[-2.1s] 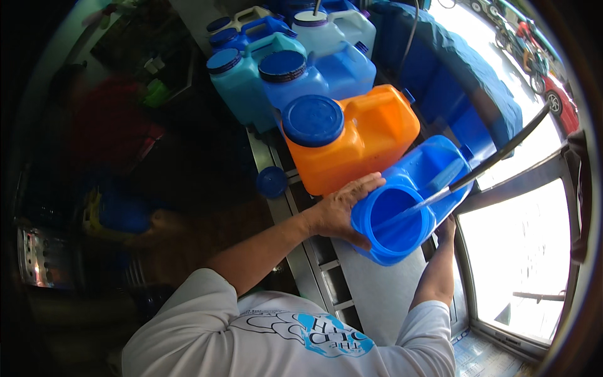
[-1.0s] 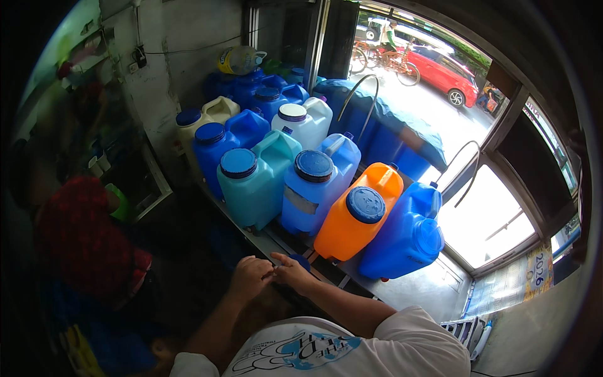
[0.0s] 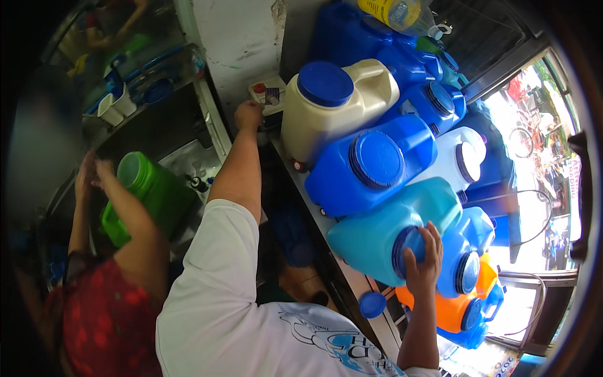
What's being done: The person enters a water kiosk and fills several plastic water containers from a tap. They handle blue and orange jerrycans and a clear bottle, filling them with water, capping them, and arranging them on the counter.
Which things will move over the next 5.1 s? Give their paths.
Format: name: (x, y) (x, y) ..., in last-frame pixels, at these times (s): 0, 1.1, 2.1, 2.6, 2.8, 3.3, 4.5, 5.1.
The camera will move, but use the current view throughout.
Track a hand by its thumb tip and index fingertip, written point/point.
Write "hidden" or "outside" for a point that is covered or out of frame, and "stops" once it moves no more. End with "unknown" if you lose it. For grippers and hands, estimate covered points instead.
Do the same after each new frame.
orange jerrycan with dark blue lid: (452, 300) (452, 300) (452, 300) (452, 300) (452, 300) (458, 295) outside outside
round blue lid: (372, 304) (372, 304) (365, 299) (389, 330) (408, 345) (430, 332) stops
left hand: (261, 106)/(258, 106) (263, 66)/(263, 67) (310, 291)/(309, 281) (344, 309)/(346, 293) (409, 333)/(422, 309) (482, 289)/(480, 266) outside (439, 370)/(441, 359)
right hand: (406, 251)/(422, 231) (399, 245)/(417, 225) (364, 317)/(365, 307) (378, 337)/(381, 335) (397, 347)/(399, 346) (404, 343)/(408, 339) outside outside

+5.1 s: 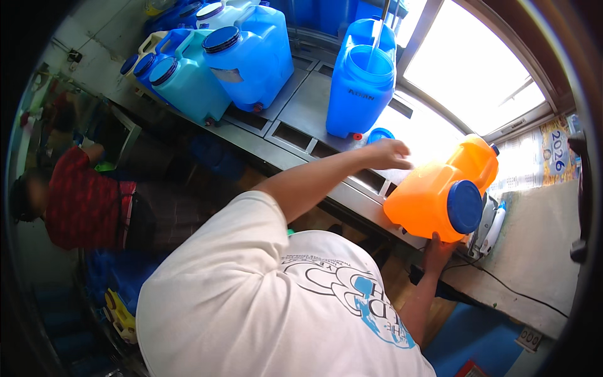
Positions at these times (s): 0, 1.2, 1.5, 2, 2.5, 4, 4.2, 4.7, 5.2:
orange jerrycan with dark blue lid: (441, 193) (467, 171) stops
light blue jerrycan with tape label: (251, 58) (247, 48) (254, 44) stops
left hand: (408, 165)/(404, 151) (263, 105)/(260, 97) (269, 96)/(267, 91) (210, 113)/(195, 113) (210, 108)/(195, 113) (461, 186)/(470, 146) (421, 189)/(434, 162) (288, 190)/(283, 173) (313, 186)/(308, 169)
right hand: (434, 231)/(458, 222) (241, 35)/(254, 33) (253, 22)/(262, 23) (315, 184)/(327, 178) (316, 161)/(323, 155) (427, 255)/(429, 254) (434, 257)/(437, 254) (430, 268)/(428, 269) (435, 264)/(436, 266)

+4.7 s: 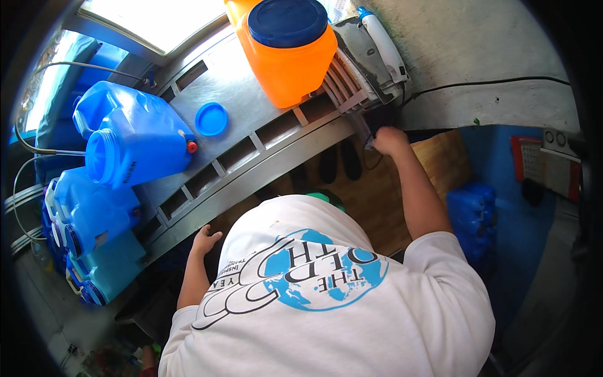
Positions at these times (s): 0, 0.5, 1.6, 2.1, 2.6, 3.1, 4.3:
purple plastic seal: hidden hidden (211, 164) (201, 156) (204, 168) (199, 155) (192, 150)
left hand: (221, 233)/(207, 225) (224, 213)/(211, 203) (219, 156)/(224, 150) (210, 157)/(208, 152) (211, 169)/(214, 170) (206, 158)/(210, 161) (96, 137)/(102, 127)
right hand: (379, 138)/(379, 140) (381, 126)/(385, 124) (235, 159)/(227, 152) (227, 143)/(230, 150) (212, 163)/(214, 161) (205, 144)/(209, 146) (203, 163)/(200, 154)

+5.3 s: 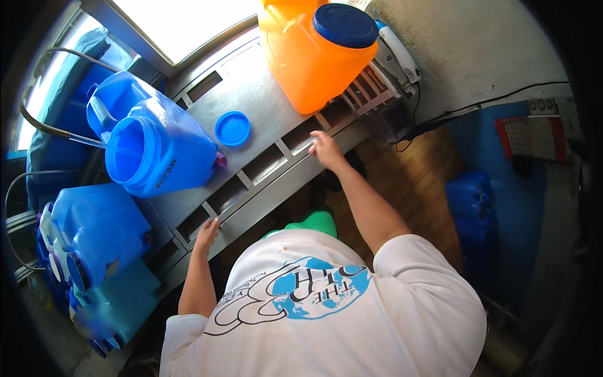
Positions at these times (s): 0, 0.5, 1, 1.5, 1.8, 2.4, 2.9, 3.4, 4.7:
left hand: (217, 218)/(217, 220) (245, 194)/(232, 191) (264, 216)/(248, 210) (276, 198)/(259, 191) (285, 191)/(267, 183) (282, 197)/(264, 190) (282, 199)/(265, 192) (287, 198)/(270, 190) (289, 185)/(287, 184)
right hand: (314, 140)/(311, 134) (390, 103)/(385, 99) (396, 116)/(392, 114) (396, 113)/(401, 113) (392, 115)/(395, 114) (413, 106)/(411, 100) (392, 107)/(388, 106) (390, 113)/(388, 113) (395, 104)/(392, 98)

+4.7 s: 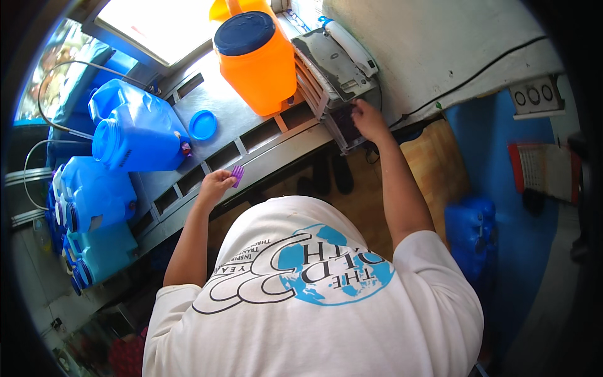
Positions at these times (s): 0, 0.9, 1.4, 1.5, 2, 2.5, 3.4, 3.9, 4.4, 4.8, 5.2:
purple plastic seal: (237, 175) (93, 131) (97, 89) (101, 87) (99, 89) (93, 87) (104, 89) stops
white heat gun with blue nozzle: (350, 45) (360, 47) (363, 48) (363, 45) (326, 25) (326, 28) (304, 29) (318, 39) (249, 26) (151, 67) (117, 77)
left hand: (233, 179)/(232, 178) (92, 136)/(92, 134) (97, 92)/(96, 93) (101, 90)/(100, 90) (97, 95)/(98, 96) (91, 94)/(91, 93) (100, 92)/(101, 93) (105, 89)/(106, 80) (103, 81)/(111, 80) (89, 84)/(103, 84) (91, 88)/(102, 82)
right hand: (355, 109)/(355, 101) (371, 70)/(386, 57) (370, 75)/(383, 71) (375, 74)/(386, 71) (341, 65)/(361, 57) (341, 71)/(360, 62) (321, 74)/(345, 58) (326, 87)/(351, 67) (270, 71)/(282, 56) (164, 74)/(179, 60) (118, 78)/(132, 68)

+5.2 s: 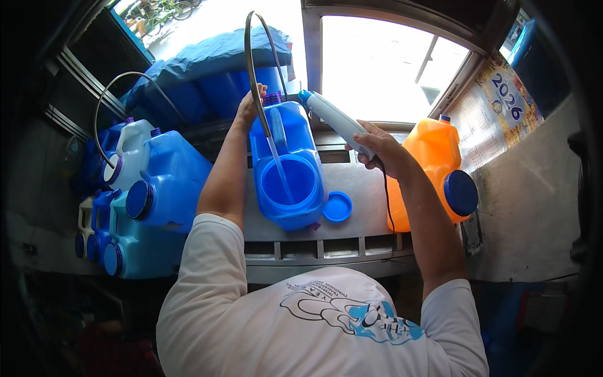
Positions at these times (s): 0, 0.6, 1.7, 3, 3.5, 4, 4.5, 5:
white heat gun with blue nozzle: (337, 123) (327, 114) (319, 99) stops
left hand: (258, 83)/(263, 85) (272, 99)/(268, 92) (270, 99)/(269, 94) (270, 98)/(269, 93) (263, 103)/(260, 89) (262, 95)/(264, 91) (262, 98)/(264, 90) (269, 96)/(266, 90)
right hand: (356, 136)/(350, 126) (348, 118)/(340, 116) (339, 108)/(339, 98) (340, 108)/(340, 98) (336, 109)/(337, 97) (337, 107)/(338, 96) (334, 101)/(335, 91) (340, 103)/(340, 95)

